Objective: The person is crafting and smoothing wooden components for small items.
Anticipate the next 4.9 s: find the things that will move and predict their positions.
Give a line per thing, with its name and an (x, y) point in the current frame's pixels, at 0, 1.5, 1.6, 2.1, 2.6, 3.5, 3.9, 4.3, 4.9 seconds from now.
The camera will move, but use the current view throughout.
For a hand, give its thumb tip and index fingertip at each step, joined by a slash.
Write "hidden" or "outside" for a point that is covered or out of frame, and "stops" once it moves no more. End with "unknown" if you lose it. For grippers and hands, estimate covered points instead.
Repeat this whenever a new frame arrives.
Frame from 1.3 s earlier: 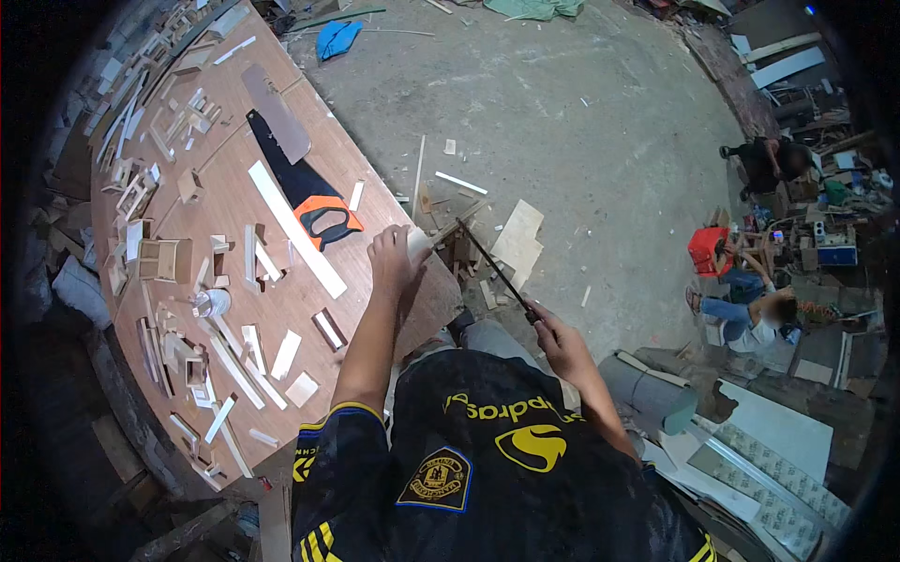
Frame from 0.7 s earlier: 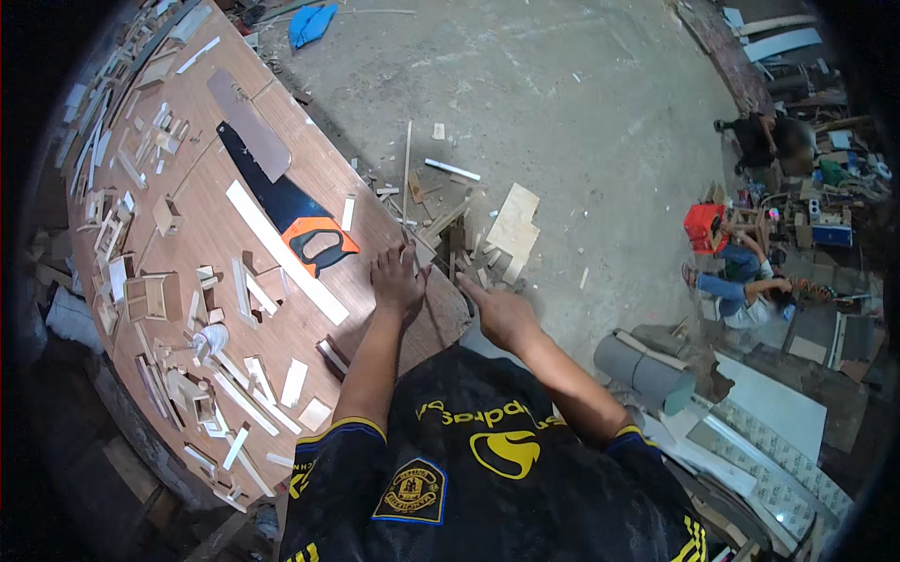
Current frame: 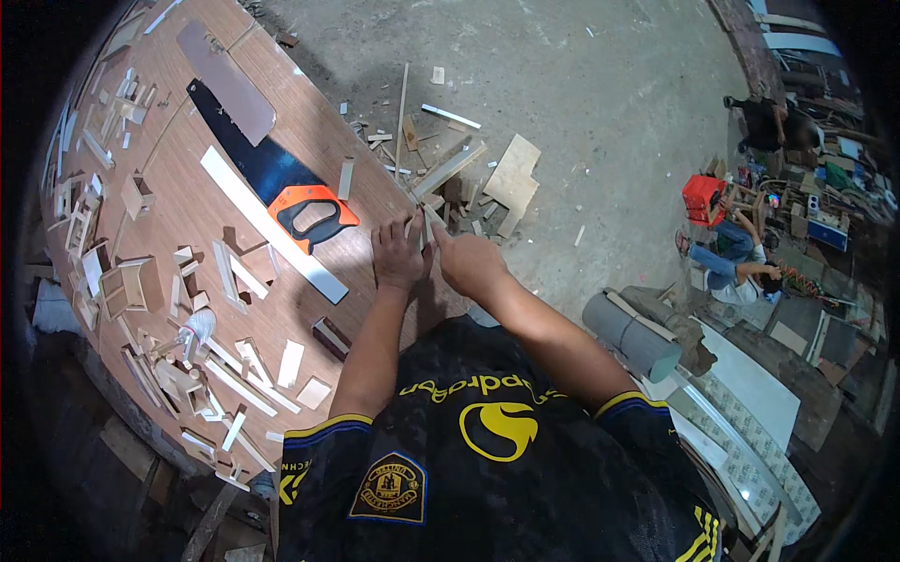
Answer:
left hand: (433, 240)/(417, 212) (427, 240)/(417, 213) (425, 240)/(416, 213) (426, 240)/(419, 213) (431, 240)/(421, 212) (426, 236)/(419, 211) (414, 207)/(401, 194) (410, 206)/(391, 184) (410, 207)/(393, 184)
right hand: (449, 254)/(439, 222) (441, 240)/(440, 215) (440, 242)/(439, 219) (435, 231)/(441, 220) (442, 231)/(445, 225) stops

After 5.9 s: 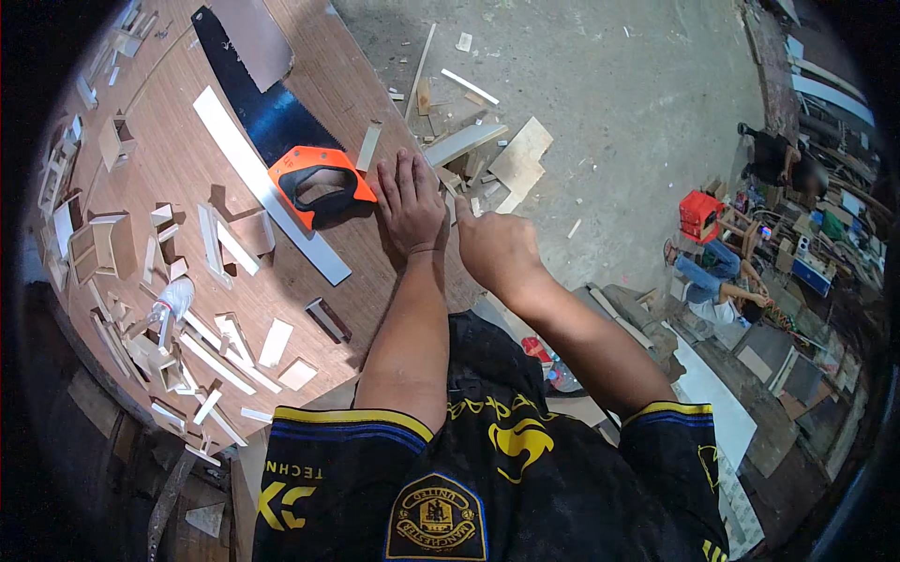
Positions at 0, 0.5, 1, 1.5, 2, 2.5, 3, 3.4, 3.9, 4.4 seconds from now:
small pale wooden block: (447, 207) (452, 204) (450, 206) (446, 199) (445, 203) (449, 202) (441, 192) (430, 197) (518, 308) (559, 411)
thin metal file with dark handle: (457, 195) (462, 194) (461, 195) (450, 193) (451, 198) (452, 197) (479, 195) (570, 254) (549, 311) (585, 410)
left hand: (430, 181)/(417, 157) (432, 182)/(420, 153) (429, 183)/(419, 156) (432, 178)/(420, 154) (440, 183)/(421, 156) (430, 177)/(416, 152) (416, 170)/(405, 144) (439, 211)/(416, 181) (526, 319)/(503, 300) (565, 419)/(552, 404)
right hand: (474, 226)/(469, 201) (478, 229)/(473, 203) (470, 223)/(471, 209) (465, 214)/(464, 199) (465, 225)/(463, 201) (467, 240)/(460, 193) (504, 284)/(508, 239) (571, 315)/(580, 286) (592, 350)/(591, 334) (631, 396)/(635, 402)

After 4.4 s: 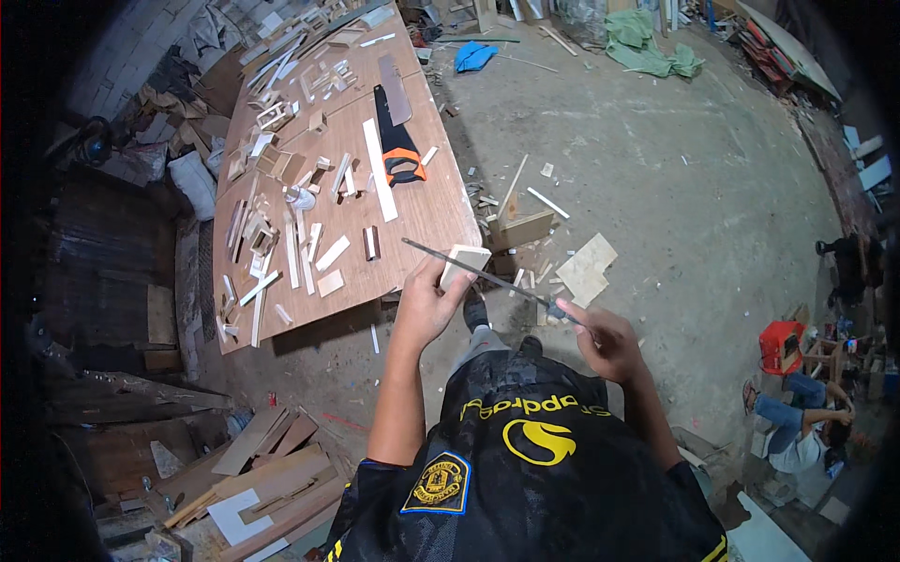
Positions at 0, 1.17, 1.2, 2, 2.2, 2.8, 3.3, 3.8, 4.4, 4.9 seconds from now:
small pale wooden block: (464, 266) (387, 353) (379, 361) (390, 382) (442, 365) (495, 287) (476, 228) (473, 214) (477, 220) (477, 223)
thin metal file with dark handle: (492, 278) (439, 378) (428, 388) (381, 419) (419, 370) (520, 298) (539, 247) (516, 213) (497, 210) (485, 216)
left hand: (468, 276)/(461, 261) (392, 367)/(379, 363) (384, 373)/(371, 371) (400, 397)/(384, 389) (443, 378)/(426, 371) (501, 296)/(476, 296) (482, 233)/(463, 232) (473, 219)/(470, 205) (465, 201)/(462, 185) (464, 207)/(456, 184)
right hand: (580, 334)/(564, 303) (535, 429)/(505, 405) (523, 439)/(490, 417) (435, 469)/(406, 427) (467, 427)/(446, 383) (556, 355)/(539, 315) (577, 311)/(567, 277) (542, 269)/(544, 241) (514, 244)/(515, 219) (499, 250)/(496, 225)

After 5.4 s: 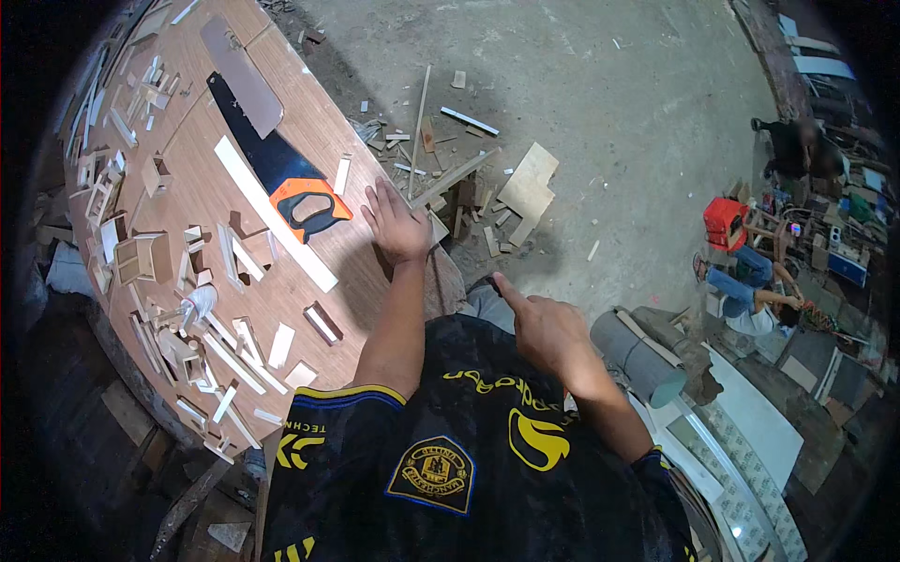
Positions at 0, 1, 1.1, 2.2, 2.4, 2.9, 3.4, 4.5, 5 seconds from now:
thin metal file with dark handle: (481, 267) (444, 248) (437, 243) (441, 242) (438, 234) (435, 227) (431, 228) (429, 223) (430, 231)
left hand: (411, 211)/(384, 182) (407, 209)/(392, 183) (408, 209)/(392, 183) (412, 212)/(398, 186) (412, 213)/(400, 187) (415, 212)/(401, 188) (416, 214)/(400, 185) (406, 207)/(390, 179) (406, 207)/(390, 180)
right hand: (525, 319)/(502, 277) (463, 284)/(460, 253) (454, 280)/(452, 253) (459, 273)/(458, 245) (453, 265)/(451, 239) (449, 248)/(446, 230) (444, 249)/(444, 235) (440, 245)/(438, 225) (442, 251)/(441, 233)

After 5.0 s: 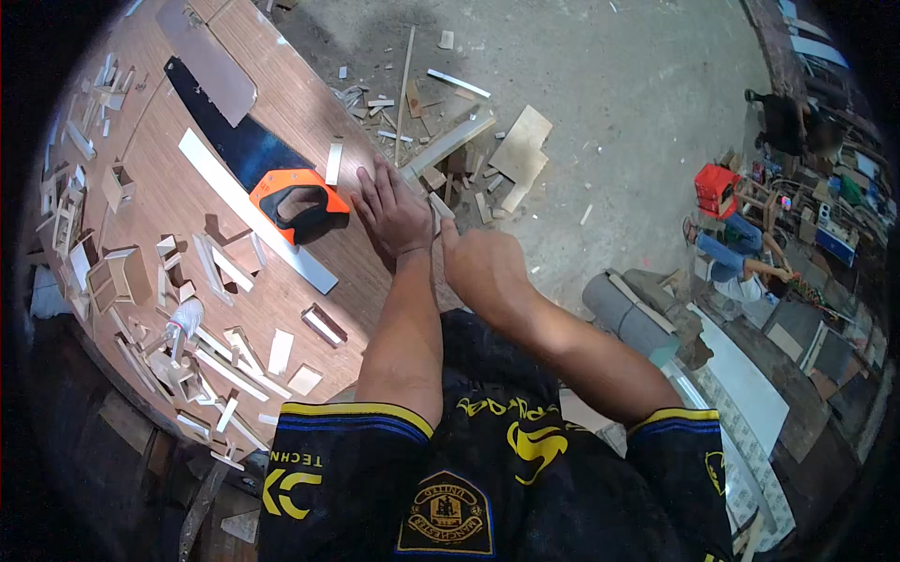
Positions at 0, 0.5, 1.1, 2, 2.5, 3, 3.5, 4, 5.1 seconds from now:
small pale wooden block: (437, 212) (435, 207) (441, 201) (437, 210) (442, 209) (434, 212) (433, 199) (427, 223) (618, 319)
thin metal file with dark handle: (439, 219) (433, 212) (439, 207) (432, 217) (442, 204) (439, 204) (434, 197) (436, 203) (614, 332)
left hand: (405, 187)/(386, 158) (410, 189)/(391, 160) (412, 183)/(394, 158) (416, 184)/(390, 157) (412, 184)/(394, 158) (404, 183)/(387, 159) (404, 179)/(384, 154) (433, 233)/(409, 205) (602, 330)/(611, 333)
right hand: (454, 242)/(449, 219) (448, 229)/(447, 213) (448, 222)/(449, 209) (446, 222)/(450, 218) (456, 220)/(454, 209) (454, 223)/(454, 213) (456, 229)/(440, 194) (459, 236)/(443, 200) (649, 337)/(662, 341)

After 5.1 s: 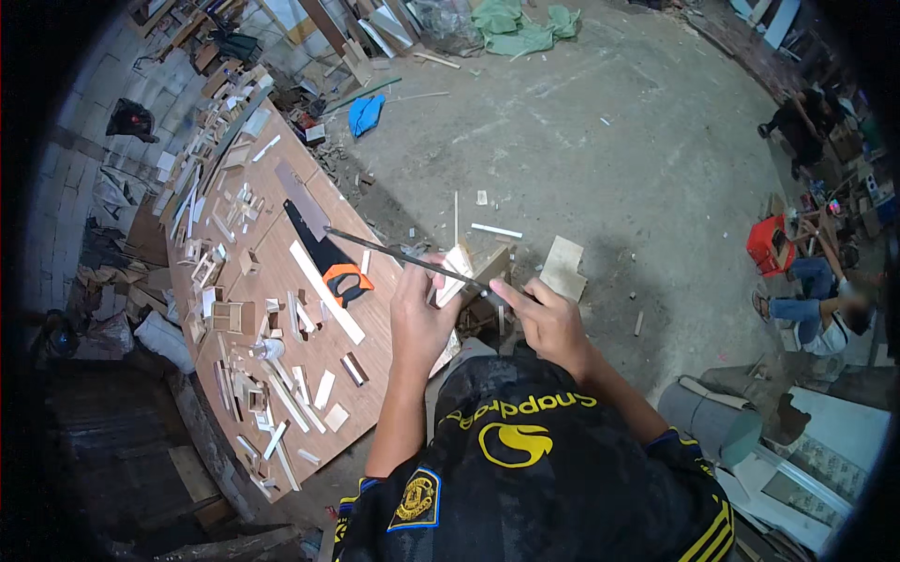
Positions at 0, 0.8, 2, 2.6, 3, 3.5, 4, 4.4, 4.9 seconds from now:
small pale wooden block: (453, 275) (435, 293) (411, 274) (412, 274) (445, 263) (459, 274) (440, 275) (437, 272) (432, 273)
thin metal file with dark handle: (418, 263) (456, 297) (408, 272) (414, 267) (444, 248) (468, 265) (418, 268) (420, 262) (433, 273)
left hand: (453, 291)/(438, 277) (435, 297)/(423, 302) (406, 275)/(395, 275) (416, 273)/(407, 274) (440, 263)/(426, 267) (463, 277)/(444, 286) (449, 285)/(429, 277) (454, 287)/(421, 279) (449, 284)/(416, 278)
right hand: (526, 307)/(494, 283) (510, 336)/(478, 299) (459, 309)/(424, 276) (477, 308)/(446, 274) (501, 281)/(464, 253) (517, 298)/(491, 266) (527, 312)/(502, 281) (538, 309)/(517, 280) (550, 312)/(534, 293)

